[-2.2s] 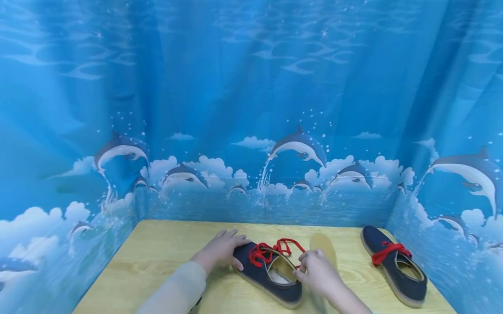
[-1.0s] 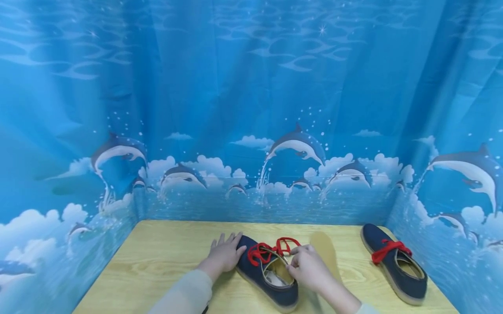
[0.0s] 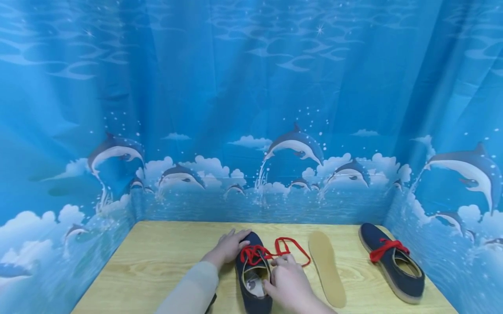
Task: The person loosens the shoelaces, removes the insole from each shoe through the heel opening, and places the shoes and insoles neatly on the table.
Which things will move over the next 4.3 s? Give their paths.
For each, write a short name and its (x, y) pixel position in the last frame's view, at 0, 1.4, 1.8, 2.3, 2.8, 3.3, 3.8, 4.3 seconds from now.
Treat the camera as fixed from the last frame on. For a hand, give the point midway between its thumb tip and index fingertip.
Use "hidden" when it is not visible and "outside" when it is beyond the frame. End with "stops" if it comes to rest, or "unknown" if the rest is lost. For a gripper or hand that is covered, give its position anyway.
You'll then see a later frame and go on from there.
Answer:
navy shoe with red laces: (254, 272) (252, 271) (253, 271) (255, 272) (253, 272) (251, 271) (245, 270) (228, 269)
left hand: (250, 236) (242, 239) (244, 243) (254, 250) (271, 258) (276, 264) (261, 266) (238, 263)
right hand: (268, 288) (272, 282) (279, 275) (289, 267) (294, 257) (301, 247) (311, 240) (318, 237)

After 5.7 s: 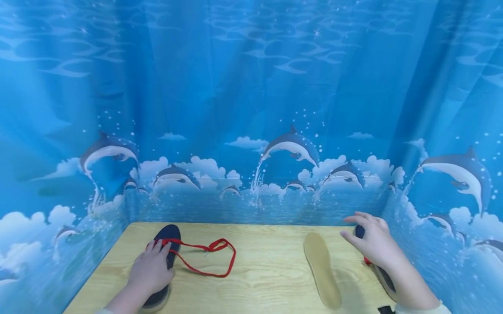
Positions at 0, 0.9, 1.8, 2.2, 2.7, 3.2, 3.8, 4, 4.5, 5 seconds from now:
navy shoe with red laces: (159, 266) (129, 263) (119, 263) stops
left hand: (170, 257) (141, 255) (133, 258) (134, 256) (144, 254) (165, 255) (189, 261) (196, 265) (208, 269) (219, 268)
right hand: (340, 227) (364, 221) (374, 224) (376, 226) (377, 228) (377, 234) (378, 240) (379, 242) (377, 246) (377, 251)

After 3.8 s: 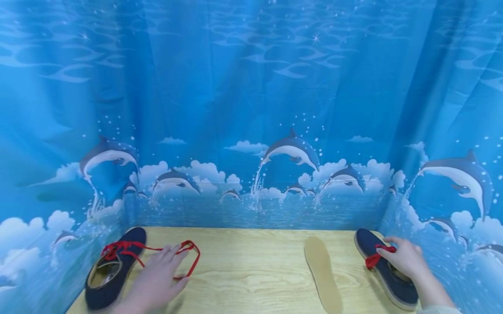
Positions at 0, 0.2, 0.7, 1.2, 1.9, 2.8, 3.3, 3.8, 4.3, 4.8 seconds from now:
navy shoe with red laces: (387, 269) (387, 269) (387, 269) (386, 268) (385, 270) hidden hidden hidden (353, 257) (339, 258)
red shoelace: (377, 256) (377, 256) (377, 256) (377, 256) (378, 260) hidden hidden hidden (346, 254) (334, 256)
left hand: (188, 267) (196, 270) (207, 274) (219, 273) (235, 273) (247, 269) (259, 265) (268, 258) (278, 250) (288, 244)
right hand: (379, 244) (381, 246) (379, 251) (378, 255) (379, 261) unknown

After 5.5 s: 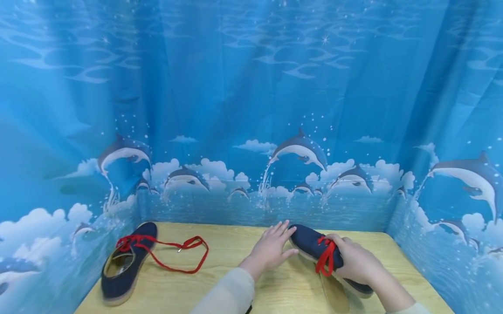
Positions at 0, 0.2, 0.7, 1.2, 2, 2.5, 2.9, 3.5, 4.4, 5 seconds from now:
navy shoe with red laces: (331, 258) (327, 259) (320, 262) (308, 268) (291, 277) (280, 284) (273, 287) (268, 291) (270, 290) (266, 293)
red shoelace: (326, 255) (322, 256) (316, 259) (307, 266) (292, 278) (282, 286) (277, 290) (273, 293) (274, 286) (269, 288)
left hand: (297, 239) (298, 241) (293, 245) (284, 252) (265, 269) (252, 280) (246, 285) (240, 291) (249, 291) (243, 295)
right hand: (327, 257) (324, 258) (317, 260) (308, 268) (290, 278) (279, 287) (273, 290) (269, 292) (287, 283) (282, 287)

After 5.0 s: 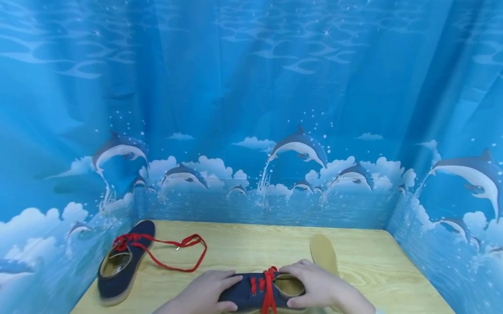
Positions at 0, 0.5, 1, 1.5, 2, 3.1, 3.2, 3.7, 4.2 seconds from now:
red shoelace: (268, 288) (269, 287) (269, 287) (269, 288) (269, 289) (272, 272) (271, 273) (271, 277) (270, 279)
right hand: (281, 286) (282, 281) (268, 266) (263, 270) (268, 271) (280, 229) (280, 234) (278, 246) (266, 266)

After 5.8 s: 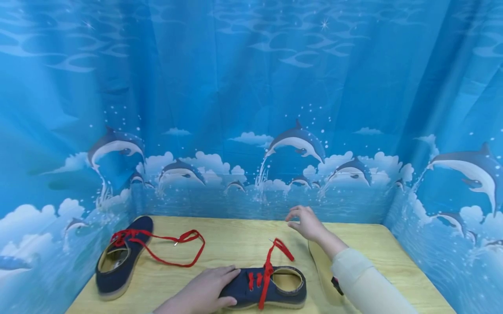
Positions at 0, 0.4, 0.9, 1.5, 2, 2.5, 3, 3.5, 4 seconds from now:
red shoelace: (269, 265) (266, 269) (266, 269) (266, 269) (263, 274) (259, 276) (261, 274) (264, 266) (268, 260)
right hand: (286, 224) (286, 230) (281, 240) (269, 265) (260, 291) (264, 292) (267, 272) (271, 251) (277, 223)

